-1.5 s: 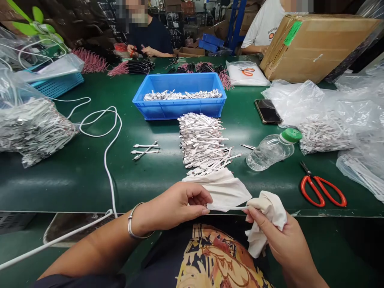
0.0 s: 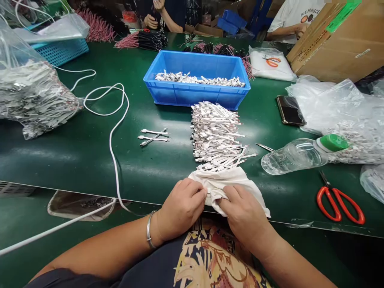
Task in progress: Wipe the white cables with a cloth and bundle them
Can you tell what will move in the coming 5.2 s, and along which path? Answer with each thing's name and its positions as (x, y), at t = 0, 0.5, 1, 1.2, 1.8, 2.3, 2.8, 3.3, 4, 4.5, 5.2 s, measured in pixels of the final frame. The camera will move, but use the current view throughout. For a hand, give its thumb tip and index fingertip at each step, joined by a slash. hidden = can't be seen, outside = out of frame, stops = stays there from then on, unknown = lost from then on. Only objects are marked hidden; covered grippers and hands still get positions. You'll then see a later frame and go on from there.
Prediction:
white wiping cloth: (231, 192) (247, 189) (244, 190) (244, 189) (244, 191) (248, 194) (247, 194) (248, 194) (249, 194) (249, 196) (245, 195)
short white cable: hidden hidden (177, 149) (166, 147) (166, 147) (165, 148) (164, 151) (165, 152) (164, 172) (168, 167) (157, 144)
left hand: (203, 199)/(208, 196) (206, 196)/(207, 198) (166, 157)/(169, 158) (154, 151)/(156, 146) (154, 154)/(159, 147) (149, 155)/(152, 156) (147, 158)/(151, 156) (147, 159)/(150, 157) (150, 166)/(159, 155) (152, 166)/(157, 159) (204, 165)/(202, 165)
right hand: (228, 204)/(225, 212) (247, 194)/(241, 193) (245, 195)/(247, 202) (247, 197)/(246, 202) (242, 198)/(243, 201) (238, 206)/(247, 206) (238, 206)/(248, 207) (237, 206)/(247, 206) (239, 204)/(248, 206) (250, 210)/(239, 194) (245, 199)/(251, 212)

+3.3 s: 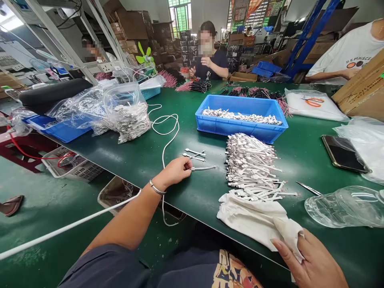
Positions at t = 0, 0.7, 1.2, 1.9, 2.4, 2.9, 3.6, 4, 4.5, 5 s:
white wiping cloth: (289, 234) (290, 233) (291, 235) (292, 234) (299, 232) (300, 230) (299, 229) (296, 226) stops
short white cable: (203, 168) (201, 185) (205, 182) (197, 159) stops
left hand: (189, 170)/(192, 170) (192, 176)/(199, 169) (193, 177)/(198, 172) (241, 187)/(238, 187) (280, 202)/(269, 198) (270, 195)/(273, 194) (262, 196)/(265, 195) (256, 176)/(252, 175) (254, 170)/(252, 171) (259, 194)/(255, 190)
right hand: (275, 243)/(288, 249) (277, 241)/(289, 250) (292, 251)/(277, 230) (285, 236)/(294, 257) (287, 234)/(296, 256) stops

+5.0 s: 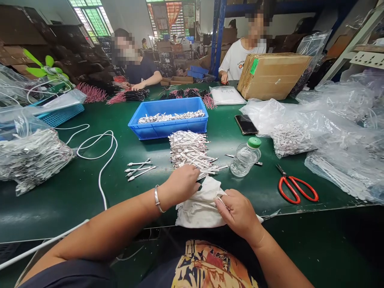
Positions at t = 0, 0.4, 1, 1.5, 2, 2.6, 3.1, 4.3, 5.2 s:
white wiping cloth: (214, 192) (214, 193) (210, 194) (212, 184) stops
bunch of short white cables: hidden (201, 167) (196, 157) (198, 167) (196, 178) (189, 175) (193, 206) (204, 200) (205, 201)
left hand: (196, 180)/(195, 179) (197, 174)/(199, 172) (198, 162)/(195, 169) (201, 175)/(204, 178) (200, 185)/(204, 179) (195, 176)/(202, 176) (205, 193)/(212, 198) (201, 183)/(211, 181) (204, 188)/(201, 190)
right hand: (217, 200)/(226, 212) (217, 199)/(226, 212) (216, 194)/(225, 207) (210, 178)/(215, 162) (187, 185)/(188, 162) (198, 185)/(209, 158) (196, 207)/(185, 214) (197, 207)/(193, 213) (197, 208)/(192, 213)

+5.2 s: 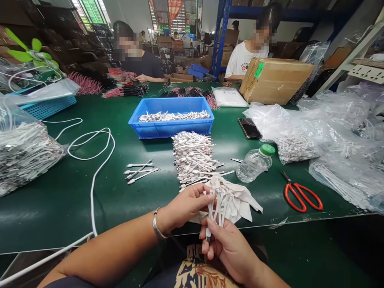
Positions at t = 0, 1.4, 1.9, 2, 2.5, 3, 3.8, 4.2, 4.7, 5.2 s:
bunch of short white cables: (217, 210) (210, 221) (205, 221) (206, 221) (206, 219) (206, 219) (207, 219) (208, 220) (203, 225) (205, 223)
left hand: (217, 196)/(212, 198) (219, 198)/(224, 211) (223, 204)/(221, 219) (223, 206)/(219, 223) (224, 209)/(215, 226) (223, 209)/(216, 225) (223, 212)/(213, 227) (224, 213)/(219, 228) (223, 210)/(227, 223) (225, 214)/(218, 230)
right hand: (209, 218)/(201, 223) (203, 222)/(194, 230) (231, 215)/(224, 207) (230, 211)/(223, 201) (227, 210)/(217, 203) (228, 208)/(220, 203) (224, 213)/(217, 212) (229, 210)/(226, 210) (246, 212)/(241, 211) (227, 211)/(218, 214)

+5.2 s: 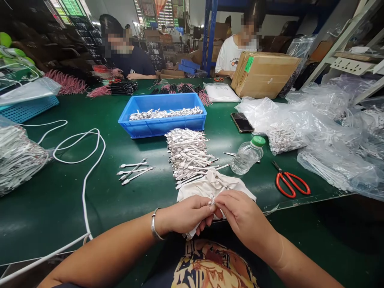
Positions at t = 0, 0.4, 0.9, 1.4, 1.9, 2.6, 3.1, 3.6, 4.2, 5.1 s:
bunch of short white cables: (202, 217) (203, 210) (204, 207) (205, 183) (203, 188) (197, 183) (204, 211) (207, 204) (208, 206) (205, 209)
left hand: (220, 206)/(215, 222) (220, 205)/(209, 221) (217, 201)/(214, 215) (205, 190)/(202, 164) (208, 193)/(214, 176) (207, 184)/(212, 187) (213, 195)/(221, 202) (211, 189)/(217, 188) (212, 189)/(215, 197) (214, 193)/(206, 195)
right hand: (222, 203)/(214, 207) (221, 205)/(213, 206) (222, 199)/(217, 200) (223, 195)/(217, 196) (207, 199)/(204, 177) (215, 198)/(216, 177) (200, 221)/(187, 230) (204, 206)/(195, 215) (212, 200)/(196, 216) (204, 207)/(194, 218)

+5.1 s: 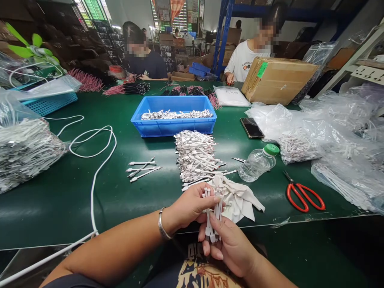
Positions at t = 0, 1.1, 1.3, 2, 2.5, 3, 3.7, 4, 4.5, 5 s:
bunch of short white cables: (213, 214) (205, 197) (206, 198) (206, 198) (208, 200) stops
left hand: (223, 199)/(214, 199) (207, 178)/(213, 179) (207, 178)/(214, 178) (207, 179)/(215, 175) stops
right hand: (211, 212)/(200, 221) (221, 208)/(218, 220) (218, 210)/(218, 222) (213, 208)/(210, 207) (221, 205)/(216, 217) (217, 215)/(213, 225) (215, 210)/(210, 218) (216, 208)/(209, 208) (213, 210)/(208, 213) (208, 211)/(201, 218)

